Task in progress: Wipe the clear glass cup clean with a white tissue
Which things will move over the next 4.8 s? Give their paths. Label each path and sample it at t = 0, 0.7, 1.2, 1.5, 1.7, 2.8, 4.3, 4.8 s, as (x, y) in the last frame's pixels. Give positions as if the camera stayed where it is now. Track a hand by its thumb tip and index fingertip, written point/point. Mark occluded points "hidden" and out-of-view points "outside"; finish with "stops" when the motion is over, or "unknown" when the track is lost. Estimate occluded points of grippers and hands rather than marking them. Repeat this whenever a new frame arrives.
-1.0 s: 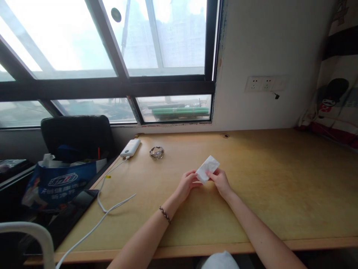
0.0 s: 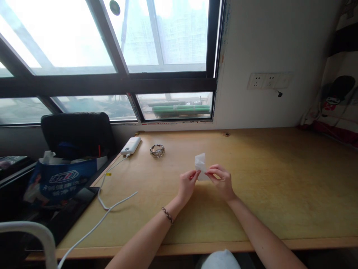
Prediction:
white tissue: (201, 164) (202, 169) (212, 166) (212, 165) (211, 167) (212, 166) (209, 176) (207, 178)
clear glass cup: (157, 150) (157, 150) (157, 150) (158, 150) (158, 151) (217, 162) (209, 167) (208, 168)
left hand: (200, 173)/(200, 178) (198, 171)/(199, 166) (187, 163)/(188, 166) (163, 155)/(157, 151) (162, 156)/(159, 153) (210, 175)/(216, 169) (207, 173)/(205, 161) (203, 168)/(208, 171)
right hand: (208, 174)/(207, 175) (213, 168)/(210, 164) (215, 166)/(215, 163) (217, 164)/(216, 164) (218, 163)/(215, 166) (215, 165)/(216, 164) (213, 168)/(213, 172) (208, 170)/(209, 177)

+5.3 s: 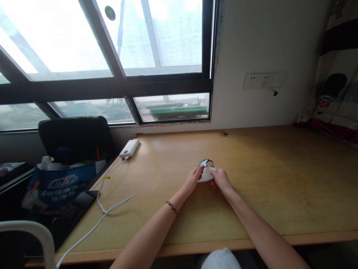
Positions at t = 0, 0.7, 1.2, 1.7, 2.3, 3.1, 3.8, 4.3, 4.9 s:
white tissue: (206, 174) (207, 177) (204, 181) (208, 180) (212, 174) (203, 171) (204, 173) (212, 165) (217, 167)
clear glass cup: (206, 167) (202, 173) (203, 170) (202, 179) (201, 172) (201, 164) (203, 170) (207, 171) (212, 177)
left hand: (202, 169)/(208, 169) (195, 163)/(207, 170) (203, 175)/(202, 160) (199, 170)/(204, 177) unknown
right hand: (210, 171)/(209, 177) (209, 170)/(210, 175) (204, 177)/(204, 180) (206, 173)/(209, 176) (210, 165)/(208, 168) (206, 172)/(202, 168) (205, 176)/(205, 179) (212, 167)/(211, 169) (219, 163)/(216, 166)

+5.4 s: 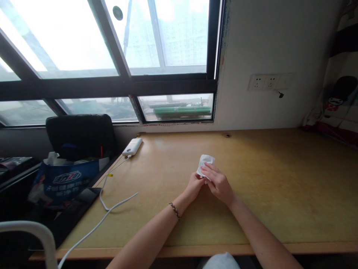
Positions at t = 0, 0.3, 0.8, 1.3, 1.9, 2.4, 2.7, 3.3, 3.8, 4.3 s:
white tissue: (205, 164) (208, 161) (211, 166) (206, 162) (213, 163) (214, 163) (205, 165) (207, 166) (214, 166) (208, 176)
clear glass cup: (205, 173) (209, 175) (202, 165) (198, 165) (207, 165) (205, 166) (199, 164) (202, 166) (205, 168) (201, 171)
left hand: (210, 178)/(210, 175) (214, 183)/(214, 180) (195, 165)/(201, 166) (197, 168)/(202, 166) (199, 168)/(204, 166) (197, 167)/(202, 166) (196, 168)/(200, 166) (195, 166)/(200, 166) (198, 166)/(203, 170) (206, 173)/(204, 167)
right hand: (208, 178)/(201, 171) (214, 169)/(208, 167) (215, 167)/(208, 165) (207, 176)/(204, 163) (216, 167)/(212, 160) (215, 167)/(212, 161) (206, 178)/(198, 171) (211, 170)/(208, 161) (216, 166)/(211, 163) (209, 172)/(205, 173)

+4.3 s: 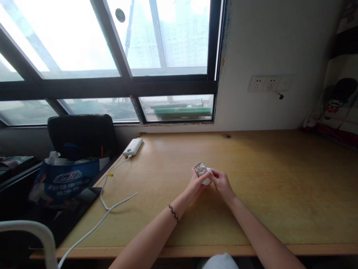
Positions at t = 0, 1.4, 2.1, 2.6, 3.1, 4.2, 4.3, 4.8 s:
white tissue: (208, 176) (212, 176) (215, 184) (221, 166) (210, 177) (213, 169) (211, 168) (210, 167)
clear glass cup: (201, 171) (205, 174) (208, 169) (205, 170) (204, 170) (200, 168) (203, 169) (206, 175)
left hand: (206, 173)/(204, 167) (202, 171)/(206, 169) (214, 184)/(204, 163) (212, 182)/(202, 163) (213, 181)/(202, 163) (200, 169)/(199, 162) (200, 169)/(204, 165) (198, 168)/(211, 175)
right hand: (209, 173)/(205, 173) (212, 169)/(209, 164) (213, 171)/(212, 175) (223, 168)/(219, 172) (207, 176)/(204, 182) (221, 165)/(215, 164) (216, 168)/(210, 166) (214, 172)/(211, 160)

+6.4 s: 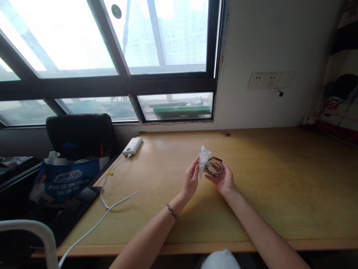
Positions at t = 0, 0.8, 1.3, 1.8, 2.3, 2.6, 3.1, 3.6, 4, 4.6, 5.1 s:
white tissue: (204, 158) (206, 162) (202, 161) (203, 167) (197, 164) (195, 161) (195, 160) (196, 161) (196, 164) stops
clear glass cup: (214, 167) (207, 178) (212, 167) (210, 166) (206, 167) (202, 168) (202, 169) (202, 170) (206, 166) (203, 169) (207, 166)
left hand: (201, 167)/(200, 158) (200, 165)/(207, 170) (204, 169)/(208, 170) (205, 171)/(207, 164) (199, 166)/(204, 163) (196, 164)/(202, 164) (196, 164)/(201, 163) (196, 165)/(201, 166) (196, 165)/(204, 165) (198, 164)/(203, 167) (200, 165)/(206, 168)
right hand: (222, 163)/(216, 162) (212, 169)/(205, 167) (221, 163)/(216, 160) (219, 162)/(212, 161) (207, 173)/(212, 159) (206, 173)/(212, 164) (207, 172)/(210, 162) (205, 171)/(208, 165) (208, 170)/(211, 168) (204, 172)/(205, 171) (210, 167)/(211, 167)

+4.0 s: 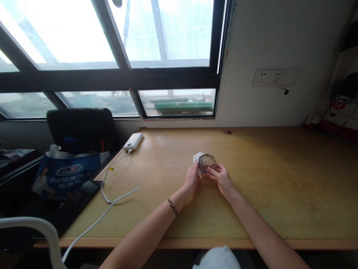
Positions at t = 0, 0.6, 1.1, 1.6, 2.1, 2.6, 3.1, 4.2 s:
left hand: (197, 162)/(205, 162) (199, 161)/(204, 164) (201, 162)/(207, 165) (195, 159)/(202, 161) (208, 169)/(211, 167) (199, 162)/(203, 160) (208, 170)/(211, 164) (202, 163)/(206, 158)
right hand: (209, 168)/(212, 165) (205, 169)/(206, 168) (211, 165)/(212, 165) (211, 164)/(207, 167) (213, 164)/(216, 162) (205, 172)/(211, 166) (211, 166)/(214, 163) (214, 170)/(214, 156)

